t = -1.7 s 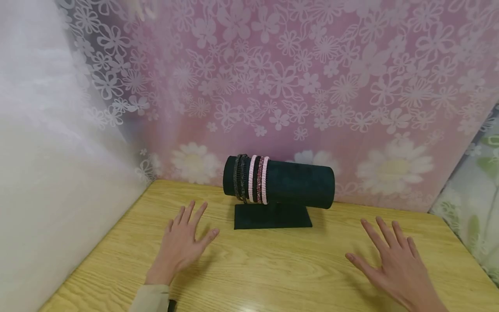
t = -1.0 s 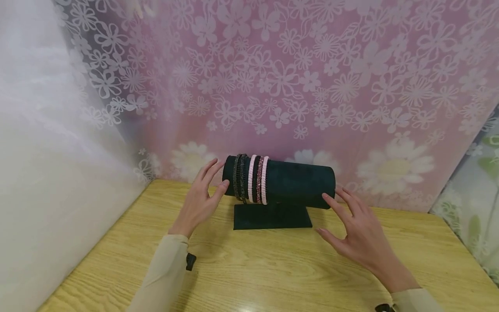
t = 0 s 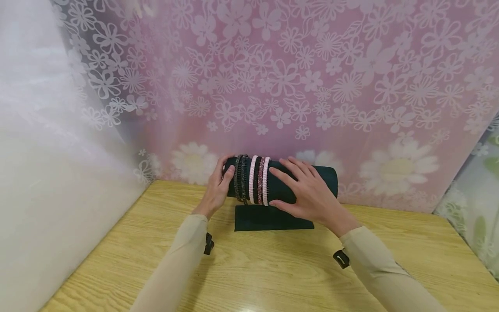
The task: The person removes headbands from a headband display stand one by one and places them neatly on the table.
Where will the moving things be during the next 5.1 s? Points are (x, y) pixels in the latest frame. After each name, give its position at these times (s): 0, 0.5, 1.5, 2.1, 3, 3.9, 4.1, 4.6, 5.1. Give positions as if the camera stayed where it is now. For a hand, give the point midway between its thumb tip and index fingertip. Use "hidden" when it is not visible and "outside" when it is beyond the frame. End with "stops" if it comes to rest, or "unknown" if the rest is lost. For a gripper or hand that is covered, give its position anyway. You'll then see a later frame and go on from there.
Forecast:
light pink toothed headband: (265, 180) (265, 180) (268, 180) (269, 180) (272, 181) (276, 182) (277, 181) (281, 182) (285, 182)
right hand: (277, 186) (271, 182) (273, 172) (272, 175) (275, 176) (279, 176) (280, 176) (283, 176) (287, 176)

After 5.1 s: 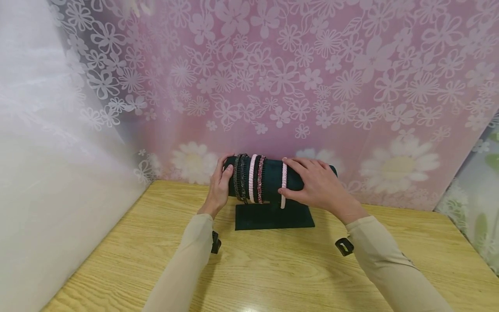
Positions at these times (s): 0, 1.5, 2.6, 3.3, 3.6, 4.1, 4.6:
light pink toothed headband: (285, 181) (297, 183) (304, 184) (308, 184) (309, 184) (313, 184) (315, 184)
right hand: (287, 175) (299, 176) (307, 178) unknown

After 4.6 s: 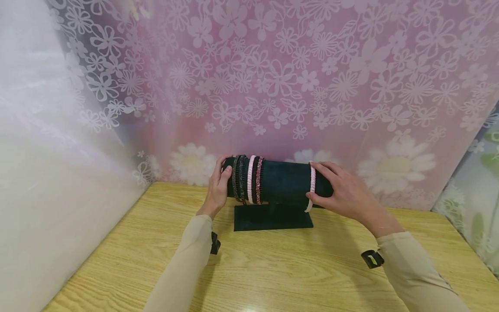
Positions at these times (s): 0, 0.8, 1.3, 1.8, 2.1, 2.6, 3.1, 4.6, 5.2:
light pink toothed headband: (313, 185) (317, 184) (320, 185) (324, 185) (325, 184) (328, 184) (330, 184) (333, 183) (335, 182)
right hand: (314, 179) (318, 180) (321, 180) (325, 180) (326, 181) (328, 181) (328, 181) (339, 189) (342, 191)

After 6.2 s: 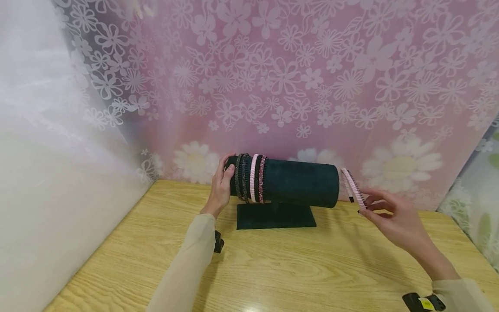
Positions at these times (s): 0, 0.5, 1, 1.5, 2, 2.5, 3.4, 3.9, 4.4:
light pink toothed headband: (353, 188) (363, 199) (376, 207) (388, 215) (399, 222) (411, 227) (428, 230) (431, 232) (434, 233)
right hand: (364, 201) (374, 211) (387, 220) (397, 229) (405, 235) (416, 239) (436, 245) unknown

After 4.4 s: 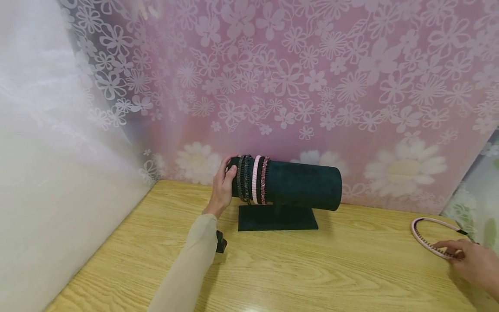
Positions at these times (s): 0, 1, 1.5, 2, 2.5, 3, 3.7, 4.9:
dark pink glitter headband: (264, 180) (264, 180) (264, 180) (264, 180) (264, 180) (264, 180) (264, 180) (248, 176)
dark green velvet display stand: (283, 190) (282, 190) (283, 190) (283, 190) (283, 189) (283, 189) (283, 189) (267, 184)
left hand: (241, 160) (241, 160) (241, 160) (242, 160) (242, 160) (241, 160) (241, 160) (229, 156)
right hand: (448, 254) (380, 196) (362, 187) (352, 184) (336, 180) (306, 175) (277, 173) (254, 170)

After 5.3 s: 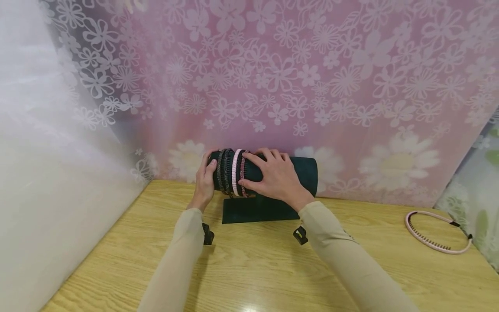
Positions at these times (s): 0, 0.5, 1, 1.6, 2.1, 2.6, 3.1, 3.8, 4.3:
dark pink glitter headband: (242, 173) (244, 174) (249, 174) (256, 174) (262, 175) (268, 176) (274, 177) (280, 177) (283, 177)
right hand: (248, 168) (249, 166) (253, 163) (261, 162) (266, 163) (272, 163) (278, 164) (284, 164) (287, 164)

